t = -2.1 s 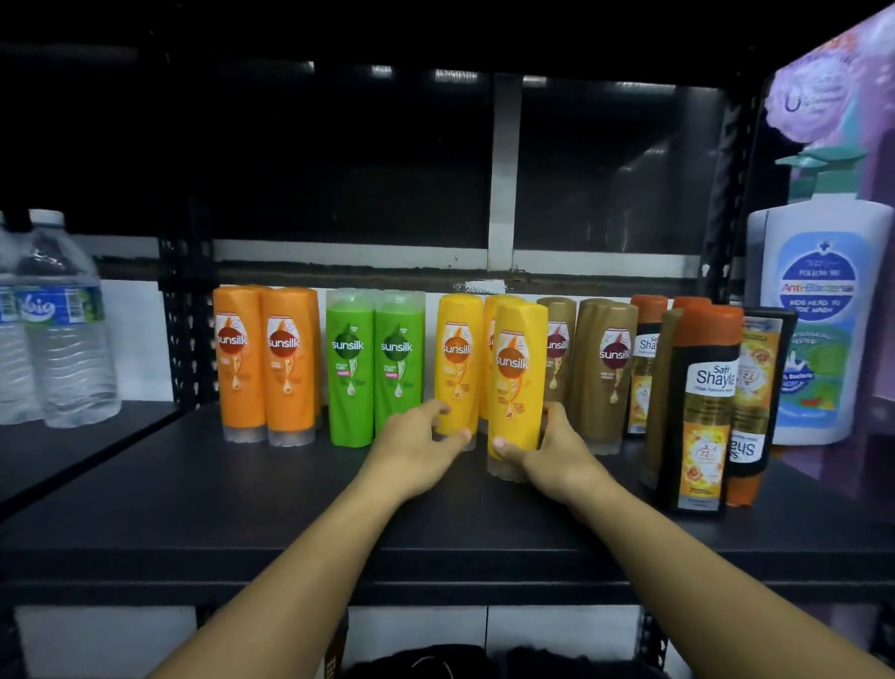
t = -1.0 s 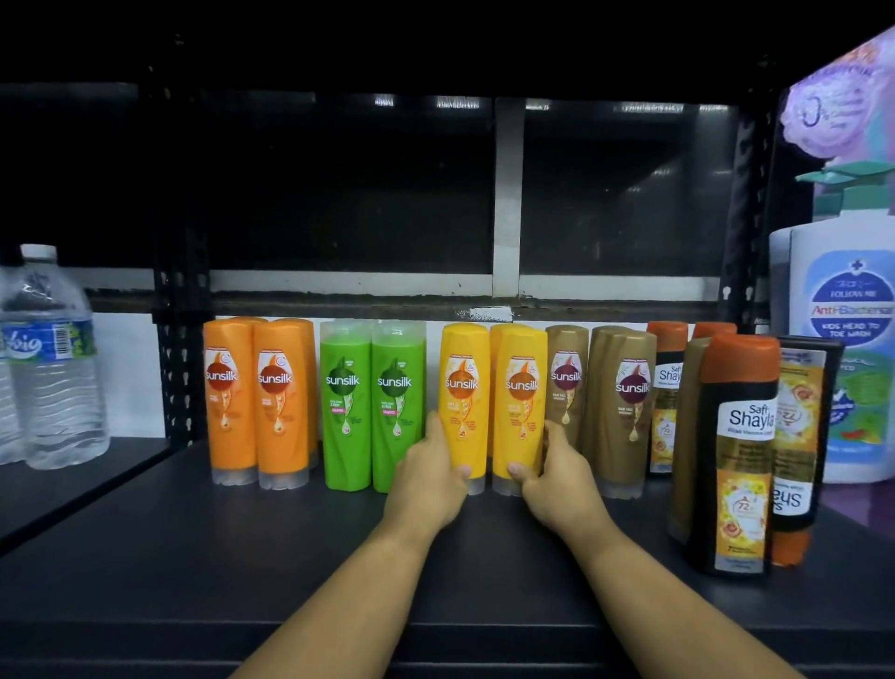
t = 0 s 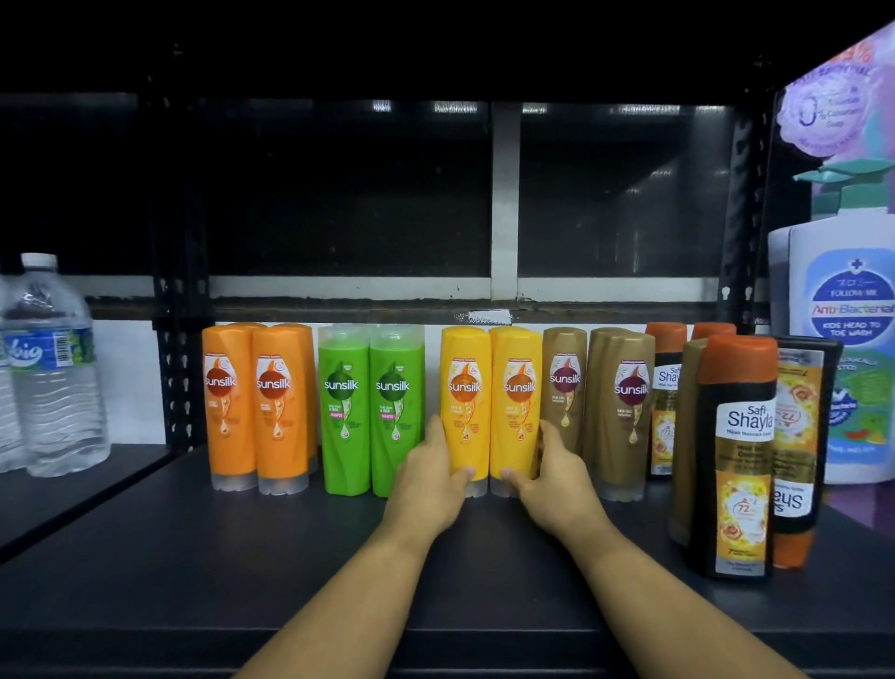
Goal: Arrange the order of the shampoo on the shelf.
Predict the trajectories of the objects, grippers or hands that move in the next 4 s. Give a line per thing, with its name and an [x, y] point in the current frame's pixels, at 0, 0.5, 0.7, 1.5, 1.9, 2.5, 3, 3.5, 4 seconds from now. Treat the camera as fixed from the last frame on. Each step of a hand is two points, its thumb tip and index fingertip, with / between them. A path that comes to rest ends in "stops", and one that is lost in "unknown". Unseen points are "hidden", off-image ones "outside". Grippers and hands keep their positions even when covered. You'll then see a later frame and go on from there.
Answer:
brown Sunsilk bottle: [684, 440] [684, 440] [684, 440] [684, 440] [684, 440] [653, 439] [591, 427] [576, 410] [577, 411]
black Safi Shayla bottle with orange cap: [736, 456] [736, 456] [736, 456] [736, 456] [736, 456] [759, 449] stops
left hand: [472, 463]/[449, 423] [452, 441]/[443, 448] [479, 475]/[479, 480] [577, 577]/[573, 529] [665, 480]/[639, 439] [636, 479]/[641, 430] [606, 466]/[576, 415] [583, 451]/[541, 390] [583, 441]/[539, 380]
right hand: [503, 471]/[531, 421] [502, 468]/[524, 439] [509, 476]/[531, 477] [673, 601]/[661, 571] [706, 514]/[804, 458] [696, 515]/[848, 417] [649, 499]/[666, 439] [620, 451]/[649, 415] [626, 449]/[640, 414]

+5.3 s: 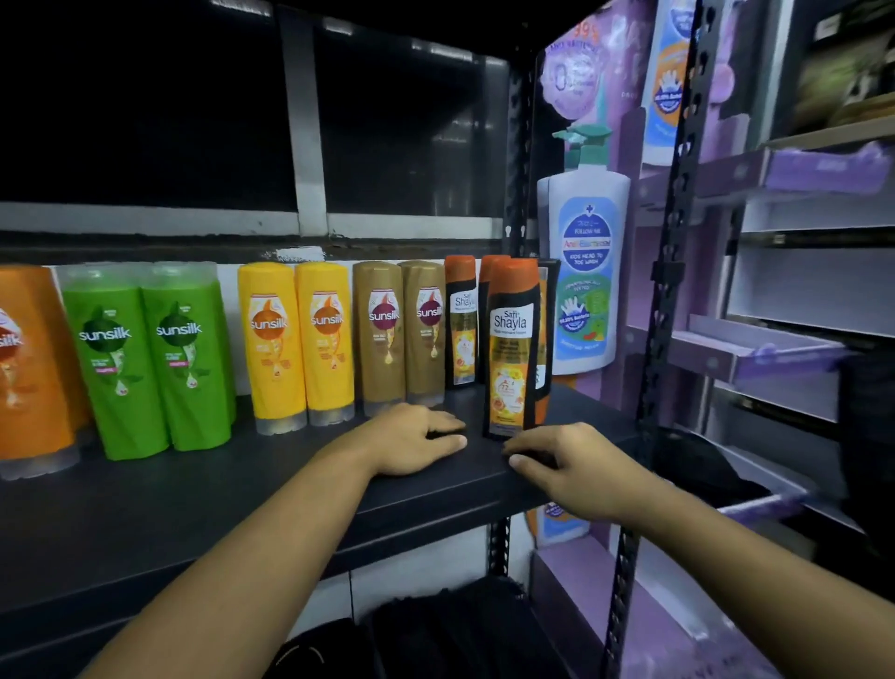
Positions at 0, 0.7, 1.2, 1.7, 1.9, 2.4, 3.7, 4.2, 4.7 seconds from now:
black Safi Shayla bottle with orange cap: [512, 347] [493, 349] [478, 344] [475, 345] [475, 347] [475, 348] [479, 329] stops
black Safi Shayla bottle with orange cap: [547, 340] [537, 341] [580, 337] [597, 359] [566, 347] [549, 349] [523, 322] stops
left hand: [465, 437]/[465, 420] [506, 396]/[488, 351] [489, 393]/[468, 348] [488, 394]/[464, 349] [488, 392]/[465, 348] [484, 393]/[465, 349] [490, 321]/[476, 288] [484, 250]/[473, 249] [480, 256]/[469, 260]
right hand: [512, 454]/[503, 447] [520, 391]/[536, 359] [575, 404]/[589, 379] [595, 347]/[661, 302] [563, 295]/[598, 264] [527, 385]/[543, 345] [517, 369]/[521, 343] [510, 370]/[520, 335] [510, 369]/[520, 333]

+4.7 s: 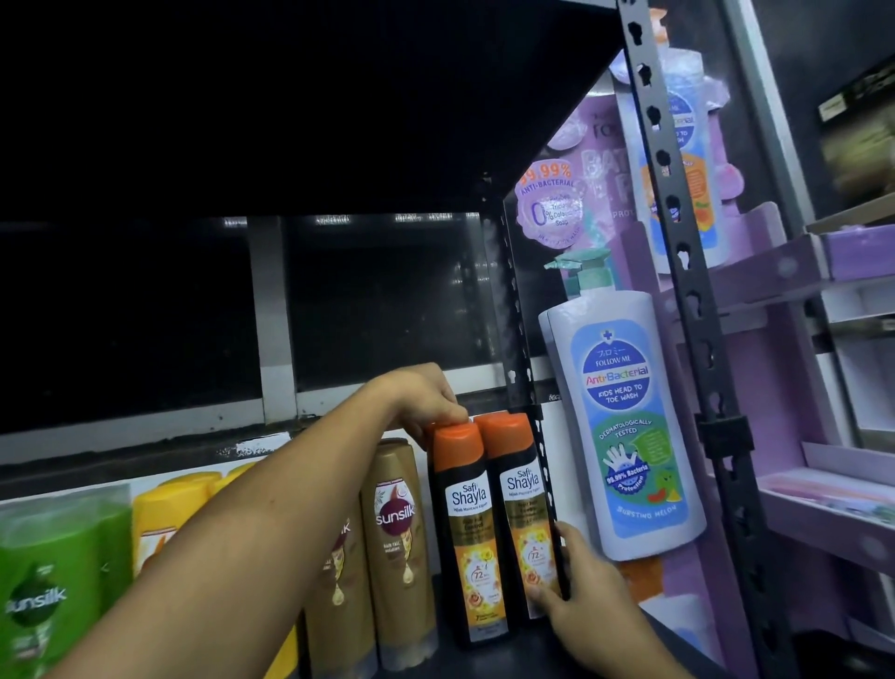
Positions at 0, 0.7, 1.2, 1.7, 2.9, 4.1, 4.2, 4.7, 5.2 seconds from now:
brown Sunsilk bottle: [337, 581] [337, 581] [337, 581] [337, 581] [337, 581] [326, 564] [327, 561] [334, 559] [327, 563]
left hand: [465, 421]/[455, 426] [493, 412]/[512, 413] [496, 412]/[515, 416] [496, 413]/[517, 419] [472, 488]/[470, 417] [340, 637]/[304, 584] [347, 625]/[307, 583] [337, 627]/[297, 566] [313, 640]/[297, 643]
right hand: [526, 590]/[535, 525] [526, 585]/[535, 518] [527, 588]/[532, 520] [526, 587]/[528, 526] [523, 600]/[529, 521] [458, 608]/[491, 566] [449, 593]/[482, 562] [382, 619]/[419, 558] [377, 631]/[417, 615]

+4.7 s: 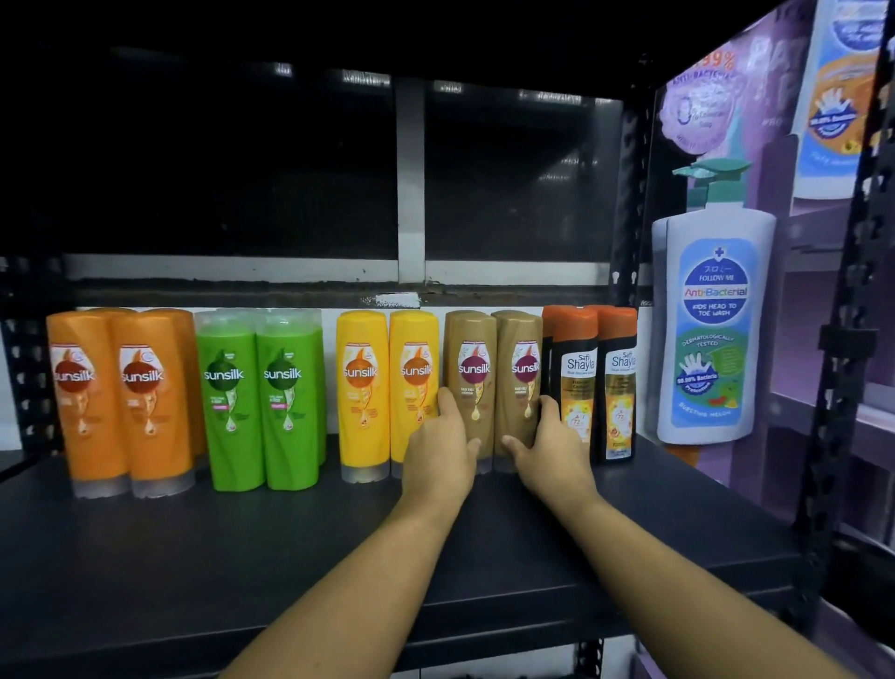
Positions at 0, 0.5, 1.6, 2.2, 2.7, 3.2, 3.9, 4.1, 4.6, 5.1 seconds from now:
left hand: [474, 435]/[445, 390] [462, 438]/[448, 438] [364, 514]/[362, 491] [360, 435]/[343, 401] [379, 458]/[343, 401] [360, 457]/[333, 403] [250, 521]/[252, 497] [206, 524]/[208, 504] [205, 461]/[189, 422] [251, 466]/[210, 392]
right hand: [508, 435]/[535, 402] [507, 441]/[534, 438] [401, 515]/[417, 482] [396, 463]/[414, 414] [410, 452]/[437, 399] [403, 454]/[434, 400] [281, 505]/[297, 473] [244, 530]/[275, 490] [264, 445]/[303, 391] [280, 461]/[303, 405]

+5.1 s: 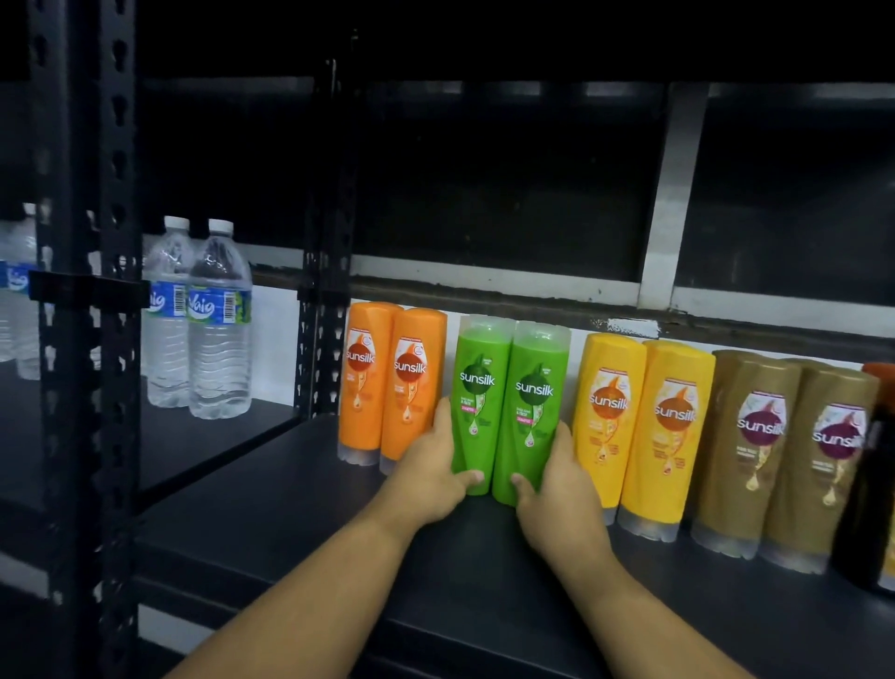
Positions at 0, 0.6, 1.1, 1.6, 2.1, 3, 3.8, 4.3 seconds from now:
orange Sunsilk bottle: [365, 384] [365, 384] [365, 384] [365, 384] [365, 384] [353, 386] [342, 388] [366, 382]
left hand: [484, 474]/[455, 393] [474, 468]/[455, 398] [474, 465]/[456, 397] [452, 459]/[444, 459] [381, 496]/[381, 496] [379, 426]/[357, 365] [372, 426]/[355, 366] [391, 372]/[360, 318]
right hand: [515, 478]/[543, 424] [515, 472]/[545, 440] [514, 469]/[538, 448] [528, 471]/[553, 484] [531, 473]/[553, 480] [394, 442]/[431, 395] [392, 439]/[422, 411] [422, 445]/[434, 410]

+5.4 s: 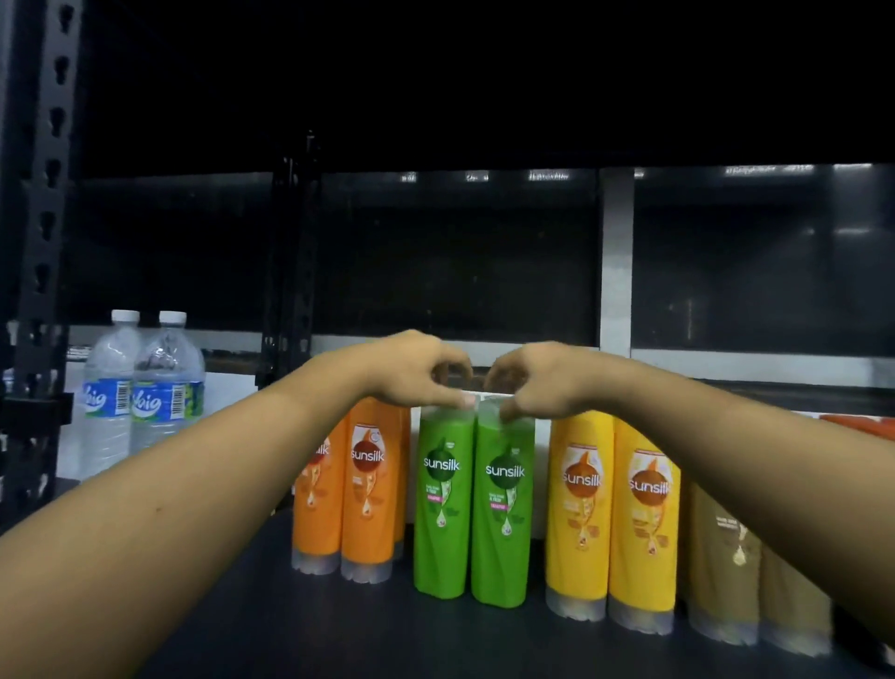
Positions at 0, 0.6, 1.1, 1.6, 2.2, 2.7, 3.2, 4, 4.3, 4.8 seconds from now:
green Sunsilk bottle: [445, 497] [445, 497] [445, 497] [441, 497] [433, 494] [459, 513] stops
left hand: [475, 401]/[471, 379] [472, 400]/[469, 402] [464, 375]/[462, 384] [468, 423]/[471, 397] [462, 431]/[469, 394] [611, 441]/[605, 395] [606, 451]/[608, 414] [600, 397]/[589, 384] [594, 408]/[589, 401] [593, 412]/[587, 412]
right hand: [499, 417]/[485, 388] [491, 402]/[501, 404] [486, 388]/[499, 390] [483, 433]/[480, 400] [483, 421]/[479, 394] [640, 429]/[623, 390] [630, 441]/[620, 410] [630, 387]/[621, 374] [608, 420]/[607, 398] [610, 424]/[604, 412]

